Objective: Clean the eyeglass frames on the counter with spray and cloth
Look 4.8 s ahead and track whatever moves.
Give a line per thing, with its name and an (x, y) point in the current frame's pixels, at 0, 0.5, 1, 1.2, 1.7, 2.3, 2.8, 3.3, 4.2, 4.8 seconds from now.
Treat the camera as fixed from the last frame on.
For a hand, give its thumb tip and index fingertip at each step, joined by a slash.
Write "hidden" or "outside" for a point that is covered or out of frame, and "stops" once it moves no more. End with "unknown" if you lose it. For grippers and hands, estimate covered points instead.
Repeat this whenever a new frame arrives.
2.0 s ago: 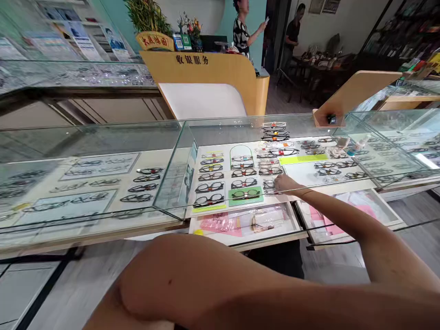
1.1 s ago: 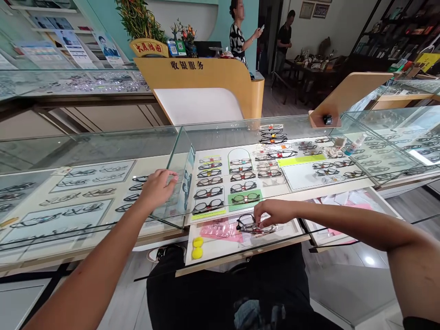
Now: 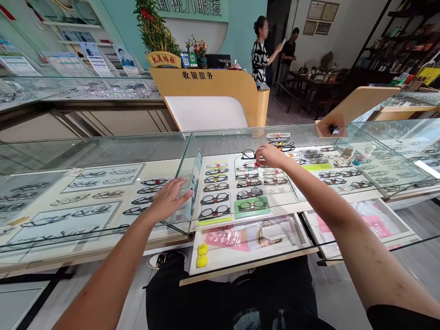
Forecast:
clear pinkish eyeglasses: (275, 181) (275, 181) (275, 181) (275, 181) (275, 181) (273, 179) (273, 177) (271, 178) (262, 183) (250, 141)
left hand: (191, 189)/(188, 181) (191, 190)/(188, 180) (191, 190)/(187, 181) (192, 191)/(186, 181) (178, 183)/(179, 180) (162, 175)/(156, 200) (151, 173)/(158, 201) (150, 176)/(156, 201) stops
right hand: (259, 162)/(258, 163) (256, 161)/(256, 161) (256, 209)/(252, 208) (280, 234)/(275, 228) (279, 184)/(276, 178) (273, 182)/(271, 174) (273, 181)/(273, 176) unknown

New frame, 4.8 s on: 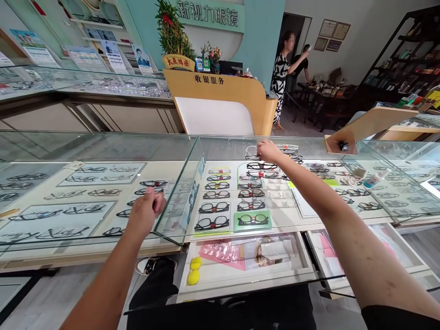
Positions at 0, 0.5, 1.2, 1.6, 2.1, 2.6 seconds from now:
right hand: (260, 156)/(259, 156) (260, 158)/(260, 156) (258, 156)/(262, 156) (260, 157)/(259, 157) (266, 221)/(261, 227) (308, 234)/(297, 234)

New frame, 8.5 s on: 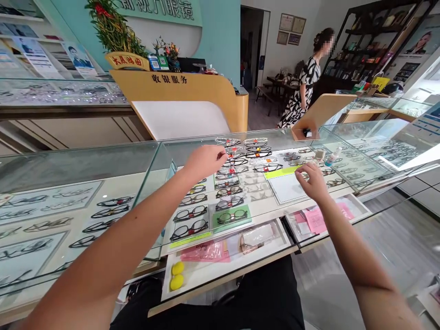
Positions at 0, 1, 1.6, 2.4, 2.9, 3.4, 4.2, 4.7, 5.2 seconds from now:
left hand: (226, 156)/(224, 162) (224, 144)/(226, 144) (226, 143)/(227, 144) (231, 143)/(230, 144) (237, 170)/(236, 159) (251, 249)/(242, 255) (236, 219)/(234, 212) (234, 214)/(231, 212) (233, 211)/(231, 212)
right hand: (297, 172)/(296, 175) (308, 186)/(304, 184) (304, 192)/(301, 188) (305, 192)/(301, 188) (305, 192)/(302, 188) (293, 183)/(300, 184) (294, 179)/(300, 182) (289, 174)/(295, 176) (283, 152)/(284, 152)

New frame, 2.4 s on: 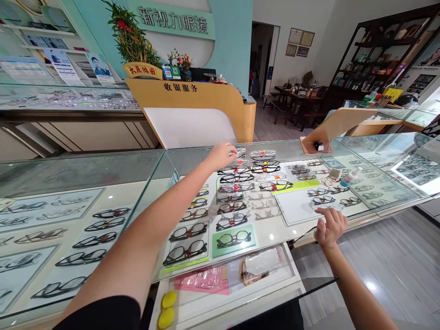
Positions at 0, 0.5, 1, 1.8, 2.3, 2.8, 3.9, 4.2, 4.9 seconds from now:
bunch of round black eyeglasses: (233, 231) (233, 231) (233, 231) (240, 234) (239, 225) (238, 225) (220, 225) (198, 186) (200, 186)
left hand: (237, 156)/(236, 156) (243, 187)/(242, 174) (257, 294)/(246, 301) (239, 242)/(237, 232) (237, 235)/(234, 233) (236, 231)/(234, 232) (213, 240)/(208, 241) (195, 189)/(192, 192) (198, 189)/(196, 191)
right hand: (320, 218)/(315, 212) (319, 218)/(316, 211) (305, 204)/(313, 206) (306, 199)/(313, 204) (300, 193)/(306, 195) (293, 167)/(294, 167) (288, 165)/(295, 162) stops

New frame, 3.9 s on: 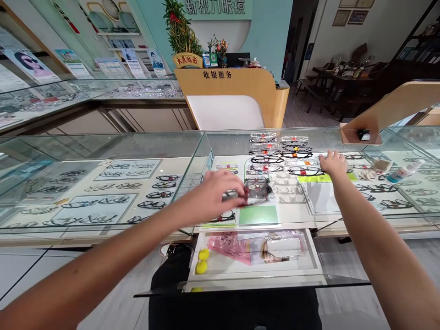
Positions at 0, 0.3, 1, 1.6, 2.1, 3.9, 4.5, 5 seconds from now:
bunch of round black eyeglasses: (253, 190) (232, 160) stops
bunch of dark eyeglasses with red tags: (258, 185) (258, 185) (258, 185) (258, 185) (258, 185) (261, 184) (261, 246) (243, 158)
left hand: (246, 201)/(241, 203) (229, 163)/(226, 165) (231, 165)/(229, 166) (232, 165)/(228, 168) (239, 163)/(235, 166) (263, 186)/(263, 184) (256, 255)/(253, 253) (238, 167)/(232, 167)

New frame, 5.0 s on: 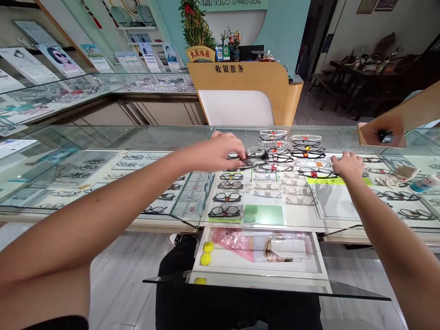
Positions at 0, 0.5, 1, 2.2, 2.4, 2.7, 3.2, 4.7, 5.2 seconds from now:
bunch of dark eyeglasses with red tags: (252, 156) (239, 141) stops
thin translucent eyeglasses: hidden hidden hidden (265, 178) (264, 178) (263, 180) (267, 208) (240, 131) (244, 133)
left hand: (246, 165)/(240, 165) (239, 145)/(236, 145) (238, 147)/(237, 145) (269, 191)/(266, 178) (271, 186)/(265, 175) (274, 181)/(266, 179) (274, 230)/(270, 208) (251, 138)/(243, 136) (243, 140)/(241, 143)

